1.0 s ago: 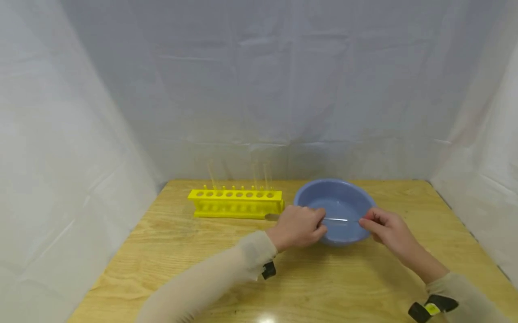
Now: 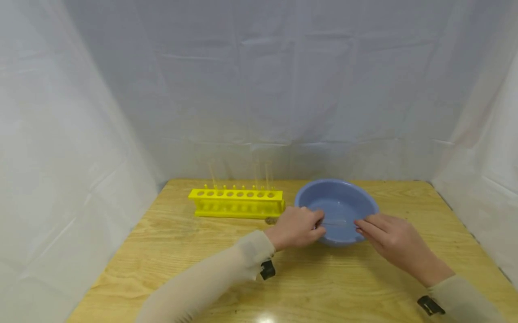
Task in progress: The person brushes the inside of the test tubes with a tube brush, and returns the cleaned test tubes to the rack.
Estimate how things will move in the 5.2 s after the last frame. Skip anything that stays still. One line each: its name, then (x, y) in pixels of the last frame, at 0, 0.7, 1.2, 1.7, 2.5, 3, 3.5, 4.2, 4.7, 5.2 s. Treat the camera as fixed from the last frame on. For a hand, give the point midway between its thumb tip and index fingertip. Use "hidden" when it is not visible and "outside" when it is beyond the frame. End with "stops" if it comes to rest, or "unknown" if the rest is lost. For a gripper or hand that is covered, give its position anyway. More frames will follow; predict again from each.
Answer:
wire tube brush with brown bristles: (316, 222) (316, 222) (316, 222) (316, 223) (315, 223) (318, 224) (332, 225) (351, 224) (362, 222) (369, 220)
clear glass test tube: (307, 222) (308, 222) (308, 222) (308, 223) (307, 223) (306, 224) (306, 224) (302, 224) (295, 223) (288, 222)
left hand: (310, 225) (312, 225) (313, 225) (312, 226) (311, 225) (308, 225) (307, 226) (305, 226) (299, 225) (294, 225)
right hand: (347, 227) (349, 229) (347, 224) (348, 223) (352, 226) (358, 227) (370, 226) (394, 226) (408, 225) (416, 225)

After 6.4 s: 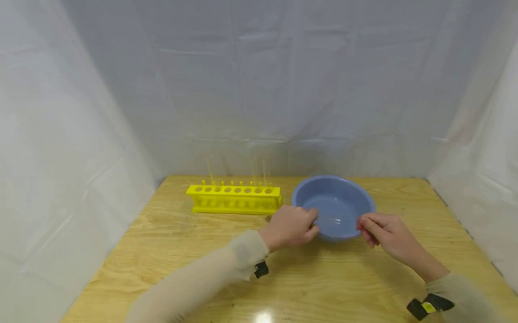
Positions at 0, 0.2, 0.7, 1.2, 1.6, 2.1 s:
right hand: (352, 221) (340, 223) (343, 227) (349, 225) (365, 224) unknown

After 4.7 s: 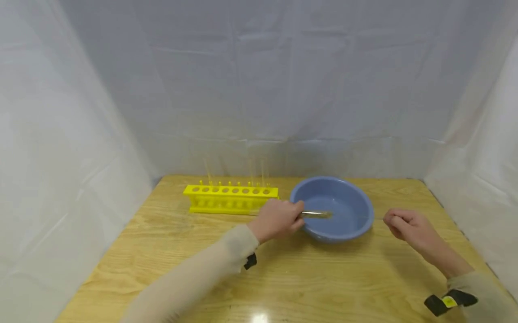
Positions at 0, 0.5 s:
wire tube brush with brown bristles: (338, 215) (353, 212)
right hand: (375, 219) (392, 215)

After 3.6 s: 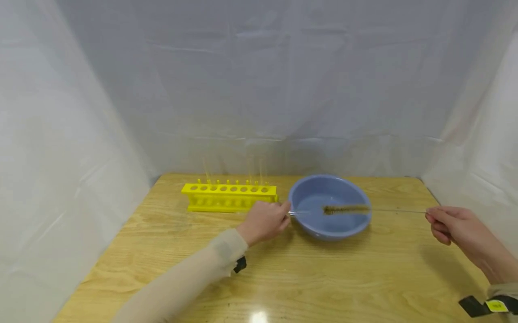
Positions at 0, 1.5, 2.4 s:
wire tube brush with brown bristles: (373, 209) (370, 219) (370, 220)
clear glass test tube: (272, 214) (275, 190) (274, 189)
left hand: (280, 212) (282, 196) (283, 196)
right hand: (416, 214) (405, 222) (404, 224)

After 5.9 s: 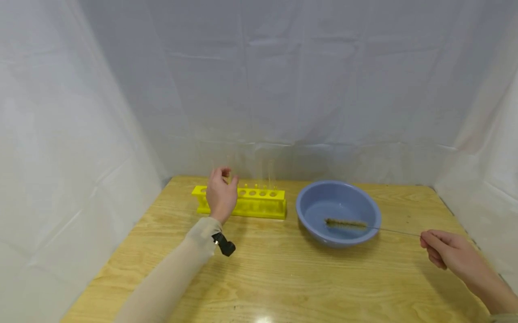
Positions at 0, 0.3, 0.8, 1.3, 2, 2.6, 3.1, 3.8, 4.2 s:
wire tube brush with brown bristles: (373, 228) (371, 227) (371, 227) (370, 227) (368, 227) (365, 226) stops
clear glass test tube: (260, 176) (260, 176) (260, 176) (260, 176) (260, 176) (260, 176) (259, 175) (251, 162) (264, 171)
left hand: (229, 172) (228, 173) (226, 175) (226, 176) (228, 186) (255, 176) (260, 173) (252, 156) (264, 164)
right hand: (408, 237) (406, 237) (406, 237) (405, 236) (403, 235) (397, 232) (393, 229) stops

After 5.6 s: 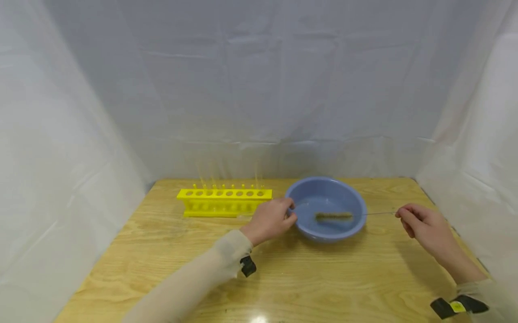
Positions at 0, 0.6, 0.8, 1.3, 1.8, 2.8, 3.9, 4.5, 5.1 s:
wire tube brush with brown bristles: (358, 214) (360, 209) (364, 208) (366, 208) (365, 210) (335, 211) (304, 213) (308, 216) (308, 217)
clear glass test tube: (274, 211) (277, 209) (278, 208) (280, 208) (283, 212) (290, 210) (298, 213) stops
left hand: (286, 210) (288, 211) (290, 210) (293, 208) (297, 210) (305, 213) (314, 214) (315, 219) (316, 219)
right hand: (386, 212) (393, 207) (398, 206) (404, 207) (401, 208) (368, 208) (332, 211) (341, 215) (341, 219)

